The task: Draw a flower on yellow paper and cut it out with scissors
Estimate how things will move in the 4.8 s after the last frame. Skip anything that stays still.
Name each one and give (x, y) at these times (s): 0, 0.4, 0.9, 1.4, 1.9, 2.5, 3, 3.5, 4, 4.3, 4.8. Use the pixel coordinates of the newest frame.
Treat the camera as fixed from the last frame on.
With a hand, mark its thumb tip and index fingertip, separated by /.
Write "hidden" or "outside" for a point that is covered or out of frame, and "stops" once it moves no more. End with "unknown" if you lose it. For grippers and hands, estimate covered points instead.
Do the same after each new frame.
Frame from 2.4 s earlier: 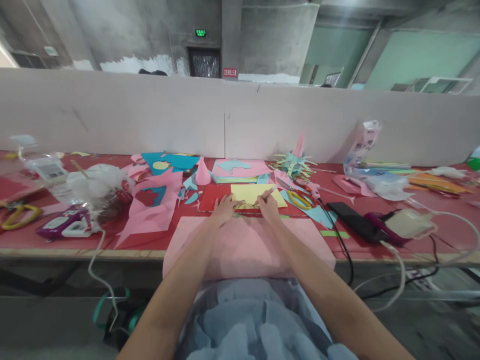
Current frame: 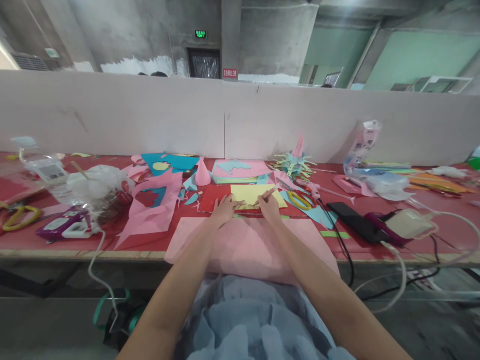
pink pen: (268, 193) (266, 194) (266, 194) (266, 194) (271, 193) (273, 195) (270, 193) (263, 202) (262, 202) (262, 196) (254, 202)
left hand: (234, 206)/(243, 203) (234, 206)/(243, 202) (234, 206)/(243, 202) (234, 206)/(243, 203) (233, 206)/(242, 201) (234, 205)/(231, 197) (234, 206)/(234, 197) (231, 200)/(230, 194) (248, 213)/(248, 205) (236, 209)/(242, 203) (239, 203)/(242, 202)
right hand: (260, 197)/(258, 202) (257, 196)/(255, 202) (258, 198)/(258, 202) (259, 198)/(260, 202) (263, 197)/(263, 201) (267, 191)/(265, 196) (262, 192)/(261, 196) (259, 198)/(257, 195) (261, 198)/(259, 195) (259, 192)/(256, 187) (251, 198)/(247, 194)

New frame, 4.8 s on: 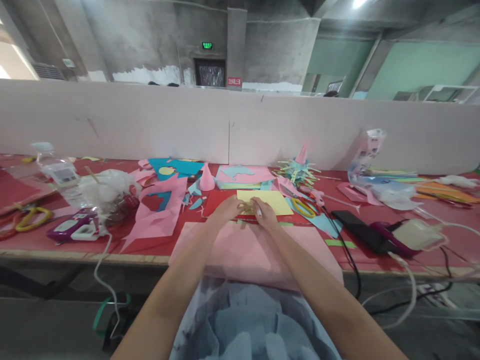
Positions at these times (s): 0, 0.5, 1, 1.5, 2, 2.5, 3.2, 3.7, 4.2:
right hand: (254, 204)/(250, 200) (256, 201)/(253, 196) (252, 201)/(249, 210) (244, 202)/(249, 209) stops

